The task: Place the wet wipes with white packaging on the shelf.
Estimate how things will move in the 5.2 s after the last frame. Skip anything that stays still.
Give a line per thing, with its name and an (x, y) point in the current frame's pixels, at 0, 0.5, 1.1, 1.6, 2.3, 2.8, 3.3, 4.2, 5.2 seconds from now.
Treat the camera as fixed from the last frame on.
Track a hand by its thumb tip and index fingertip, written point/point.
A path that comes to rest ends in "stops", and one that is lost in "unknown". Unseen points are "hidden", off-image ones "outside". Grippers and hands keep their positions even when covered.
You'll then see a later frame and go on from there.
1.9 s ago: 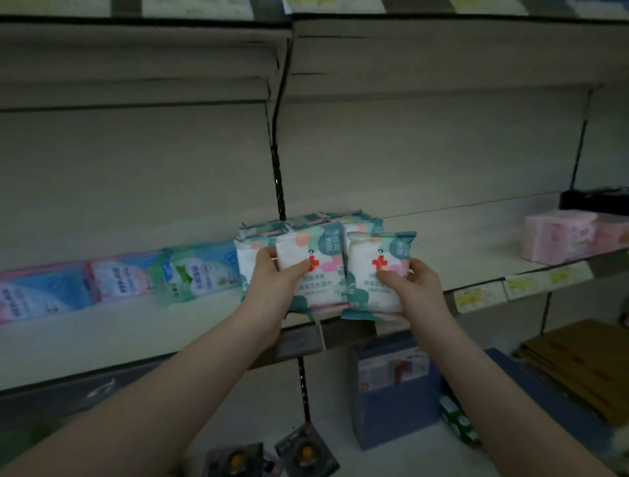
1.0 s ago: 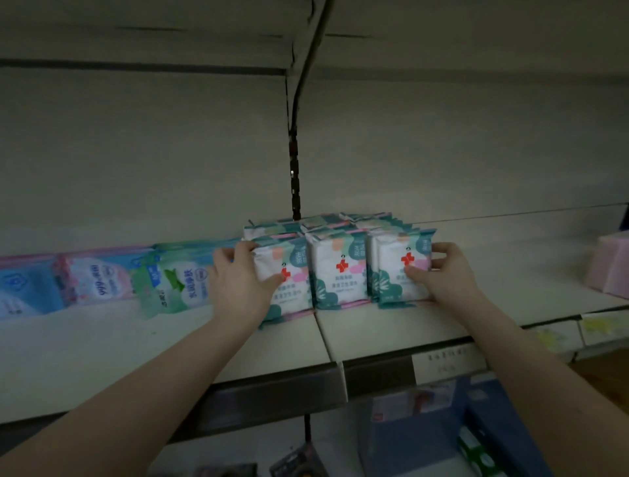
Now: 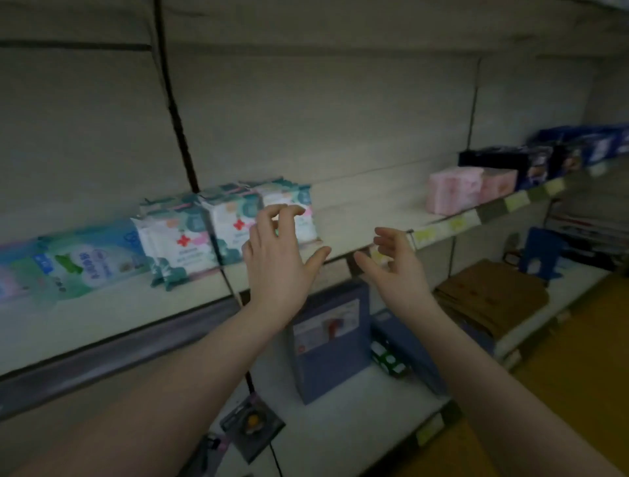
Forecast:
white wet wipes pack with red cross: hidden hidden outside outside outside outside outside outside (311, 230)
white wet wipes pack with red cross: hidden hidden hidden hidden hidden hidden outside outside (253, 233)
left hand: (326, 250)/(301, 214) (555, 405)/(512, 368) outside outside outside outside outside outside/(576, 444) (253, 220)/(241, 194)
right hand: (355, 251)/(372, 225) (563, 417)/(548, 401) outside outside outside outside outside outside (313, 225)/(315, 210)

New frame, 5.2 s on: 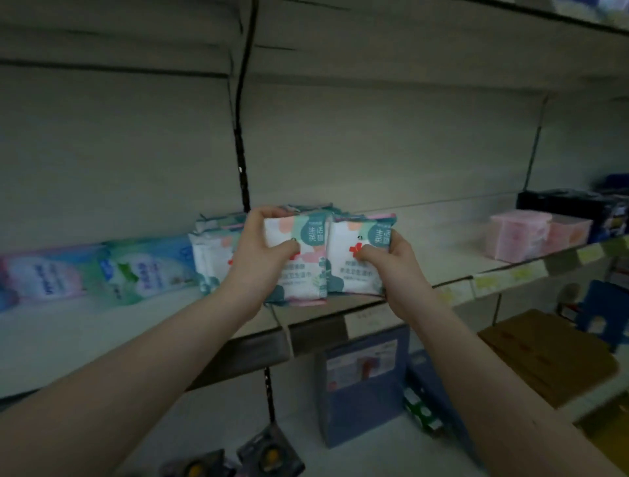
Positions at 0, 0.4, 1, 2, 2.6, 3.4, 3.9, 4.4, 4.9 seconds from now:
white wet wipes pack with red cross: (356, 258) (274, 246) (273, 255) (282, 264) stops
white wet wipes pack with red cross: (298, 256) (230, 251) (229, 263) (230, 279) stops
left hand: (296, 241)/(288, 214) (234, 241)/(227, 218) (229, 260)/(214, 238) (345, 286)/(330, 263) outside outside outside outside outside
right hand: (354, 250)/(359, 235) (287, 247)/(292, 227) (287, 261)/(307, 225) (373, 289)/(393, 268) outside outside outside outside outside

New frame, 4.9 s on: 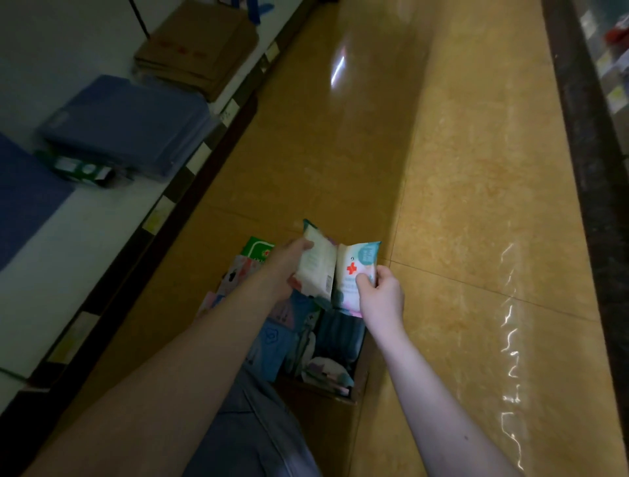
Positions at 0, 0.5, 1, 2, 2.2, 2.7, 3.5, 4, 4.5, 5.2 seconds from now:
white wet wipes pack with red cross: (356, 277) (338, 262) (236, 209) hidden hidden hidden hidden hidden hidden hidden
white wet wipes pack with red cross: (316, 264) (280, 246) (184, 210) hidden hidden hidden hidden hidden hidden hidden
left hand: (317, 244)/(318, 248) (265, 221)/(293, 226) (173, 174)/(176, 179) unknown
right hand: (361, 274)/(358, 272) (347, 250)/(347, 249) (235, 195)/(243, 187) unknown

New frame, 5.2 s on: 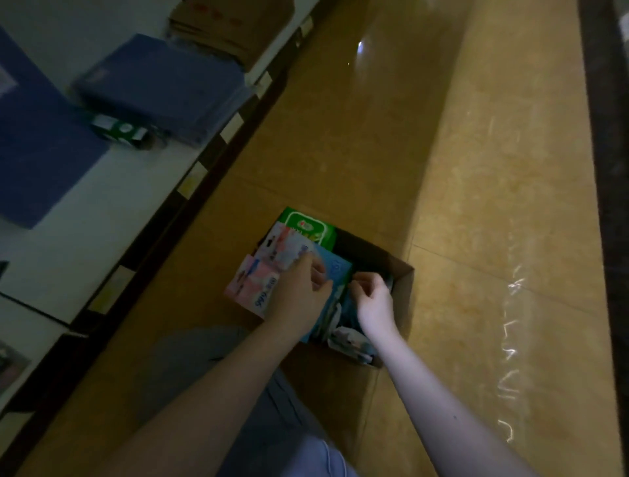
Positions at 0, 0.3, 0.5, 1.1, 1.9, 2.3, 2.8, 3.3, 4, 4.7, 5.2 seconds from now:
white wet wipes pack with red cross: hidden hidden (336, 318) (360, 286) (288, 253) (305, 234) (226, 189) outside hidden hidden hidden
white wet wipes pack with red cross: hidden hidden hidden hidden (351, 313) (366, 272) (287, 214) outside hidden hidden hidden
left hand: (331, 275)/(326, 270) (331, 290)/(331, 289) (331, 293)/(332, 292) (370, 260)/(364, 269) (275, 222)/(293, 238) (301, 232)/(303, 229) (256, 206)/(245, 180) outside unknown
right hand: (355, 278)/(354, 273) (338, 303)/(351, 299) (337, 306)/(343, 304) (374, 250)/(364, 258) (361, 289)/(370, 279) (367, 232)/(360, 233) (256, 161)/(267, 151) outside unknown

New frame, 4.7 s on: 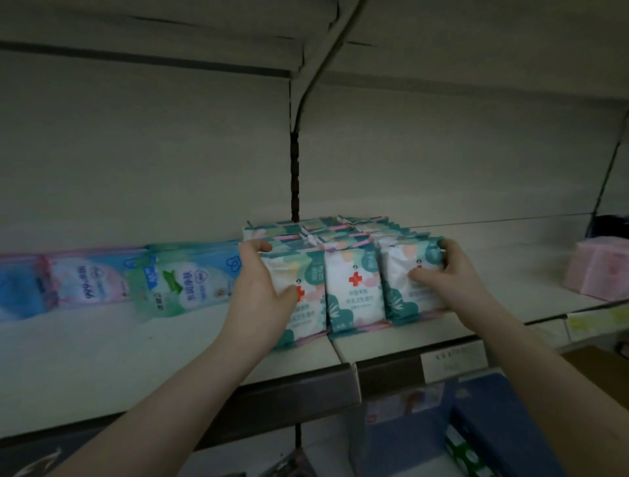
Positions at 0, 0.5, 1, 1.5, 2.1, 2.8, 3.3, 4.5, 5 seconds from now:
left hand: (293, 282)/(275, 248) (271, 296)/(286, 253) (457, 338)/(430, 306) outside unknown
right hand: (409, 273)/(423, 246) (404, 291)/(442, 246) (500, 321)/(538, 284) outside unknown

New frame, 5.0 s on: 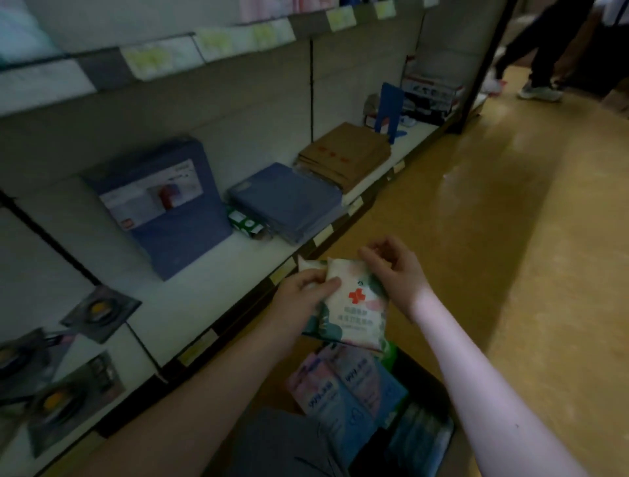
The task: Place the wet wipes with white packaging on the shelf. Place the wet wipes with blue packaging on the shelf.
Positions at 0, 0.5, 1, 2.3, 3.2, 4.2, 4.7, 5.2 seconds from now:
white wet wipes pack with red cross: (313, 290) (159, 189) outside outside hidden hidden hidden hidden
white wet wipes pack with red cross: (354, 303) (220, 200) outside outside outside hidden hidden hidden
left hand: (339, 281)/(341, 284) (210, 180)/(210, 191) outside outside (205, 72)/(180, 31) (398, 310)/(403, 307) (413, 406)/(416, 401) (391, 425)/(387, 411)
right hand: (358, 246)/(361, 251) (237, 207)/(244, 184) outside/(7, 32) outside (228, 84)/(218, 78) (434, 329)/(428, 324) (432, 404)/(426, 392) (430, 420)/(427, 408)

